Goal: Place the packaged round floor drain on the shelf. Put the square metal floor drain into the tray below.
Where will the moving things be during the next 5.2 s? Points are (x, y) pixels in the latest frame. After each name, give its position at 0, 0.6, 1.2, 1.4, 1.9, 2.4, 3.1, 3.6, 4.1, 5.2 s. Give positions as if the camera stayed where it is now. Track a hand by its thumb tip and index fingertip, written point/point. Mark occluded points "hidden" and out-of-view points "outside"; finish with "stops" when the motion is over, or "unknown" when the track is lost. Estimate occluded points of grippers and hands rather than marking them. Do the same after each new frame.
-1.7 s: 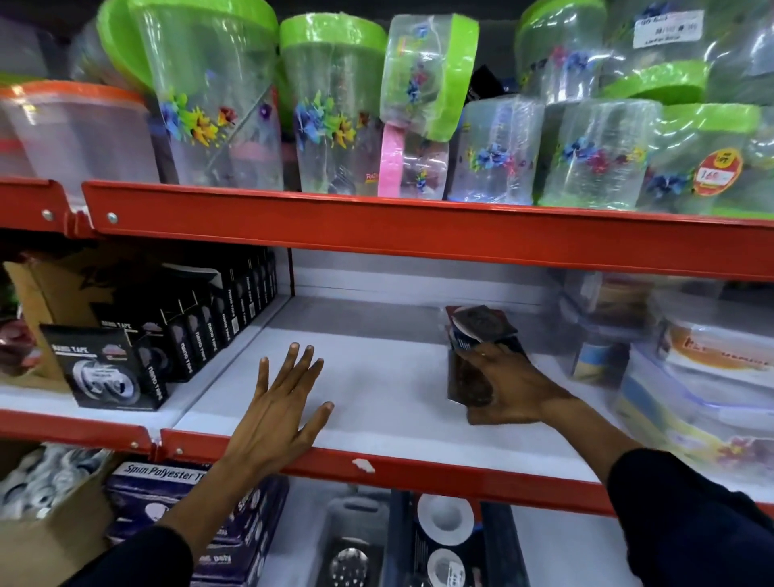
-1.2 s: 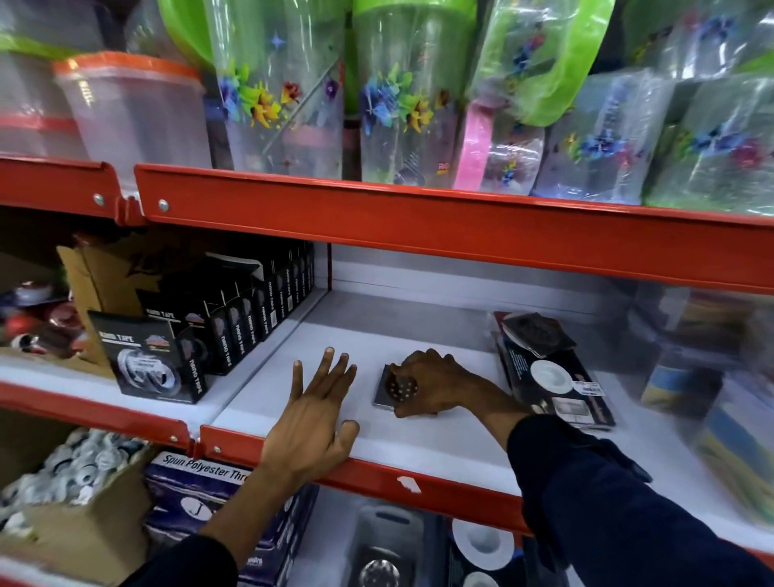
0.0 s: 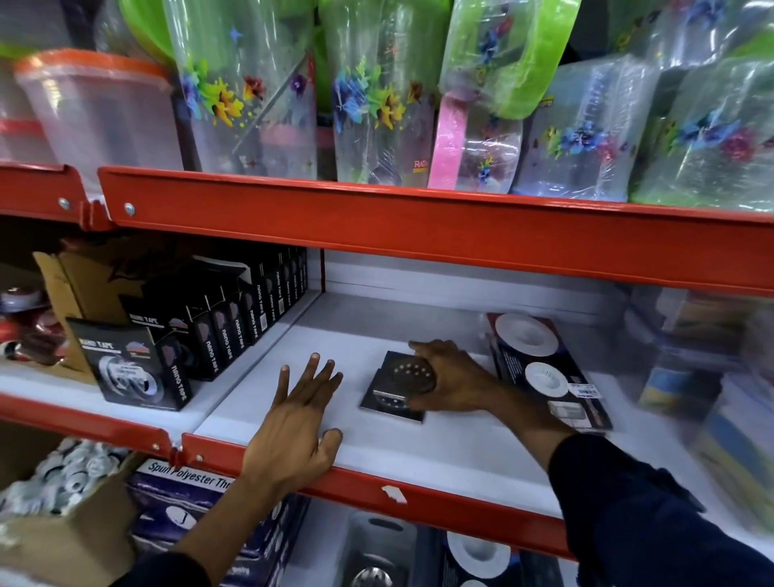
square metal floor drain: (389, 403) (389, 403) (389, 403) (389, 403) (389, 403) (389, 403) (389, 403) (389, 403) (389, 403) (389, 421)
square metal floor drain: (405, 376) (398, 393) (398, 393) (398, 393) (398, 393) (393, 392) (403, 475) (374, 583) outside outside
packaged round white floor drain: (543, 369) (543, 369) (549, 375) (554, 380) (560, 420) (554, 418) stops
left hand: (333, 429)/(340, 369) (337, 431)/(341, 369) (525, 389)/(505, 376) (527, 411)/(514, 405) (524, 452)/(497, 410) (345, 412)/(336, 356) (336, 416)/(325, 359) (334, 422)/(325, 367) stops
right hand: (407, 408)/(413, 347) (412, 413)/(430, 343) (581, 383)/(594, 383) (590, 408)/(581, 414) (587, 467)/(595, 447) (396, 419)/(410, 364) (401, 544)/(418, 432) outside/(381, 543) outside/(356, 540) (377, 472)/(395, 383)

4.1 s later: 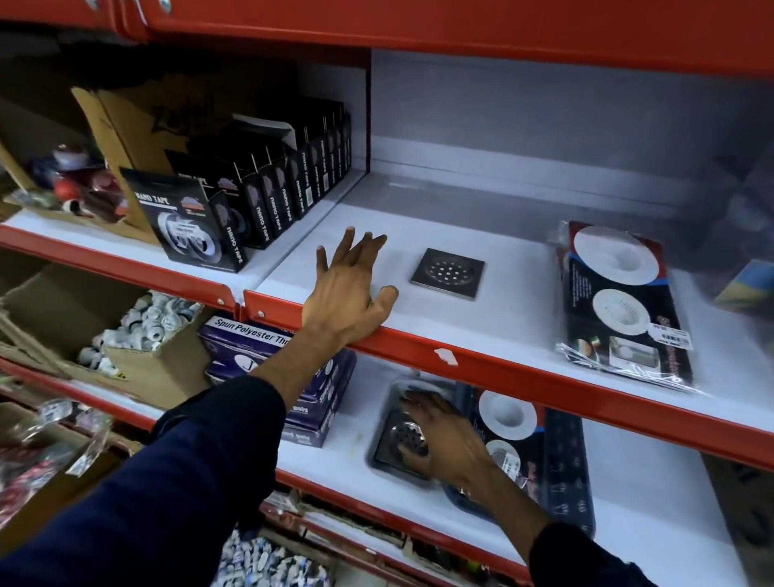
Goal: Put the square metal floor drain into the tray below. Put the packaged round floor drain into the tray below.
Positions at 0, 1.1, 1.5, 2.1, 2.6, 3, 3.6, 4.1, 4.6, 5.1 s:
square metal floor drain: (449, 272) (447, 288) (428, 435) (402, 443) (415, 453) stops
packaged round white floor drain: (622, 303) (622, 303) (622, 303) (622, 303) (622, 303) (622, 303) (645, 311) (580, 464) (528, 500) (548, 471)
left hand: (387, 287)/(379, 235) (389, 287)/(378, 236) (386, 289)/(380, 238) (385, 287)/(379, 236) (394, 289)/(392, 242) (536, 306)/(529, 260) (576, 317)/(563, 289) (505, 501)/(502, 474) (476, 521)/(480, 496) (507, 472)/(521, 441)
right hand: (398, 446)/(400, 396) (433, 333)/(456, 251) (422, 476)/(432, 404) (399, 465)/(411, 410) (471, 331)/(490, 275) (605, 302)/(651, 262) (726, 329)/(726, 317) (643, 542)/(654, 518) (578, 545)/(575, 521) (603, 488)/(591, 453)

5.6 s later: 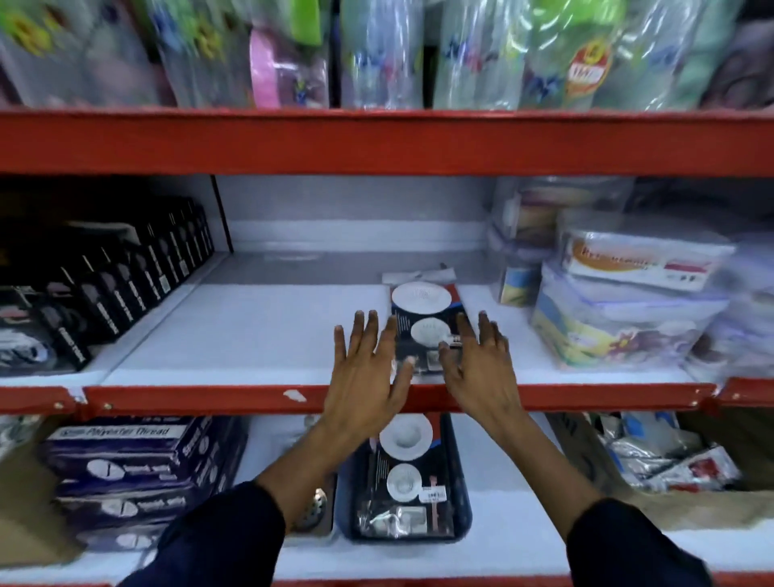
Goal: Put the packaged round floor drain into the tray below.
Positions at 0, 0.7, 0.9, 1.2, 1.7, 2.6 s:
packaged round white floor drain: (427, 322) (424, 370) (413, 427) (408, 536) (406, 471) (399, 473)
left hand: (408, 360)/(390, 320) (374, 389)/(380, 370) (351, 486)/(358, 454) outside/(354, 584) (370, 487)/(368, 465) (299, 550)/(314, 551)
right hand: (446, 347)/(464, 319) (479, 382)/(465, 376) (475, 469)/(460, 449) outside (440, 487)/(445, 474) (409, 547)/(398, 551)

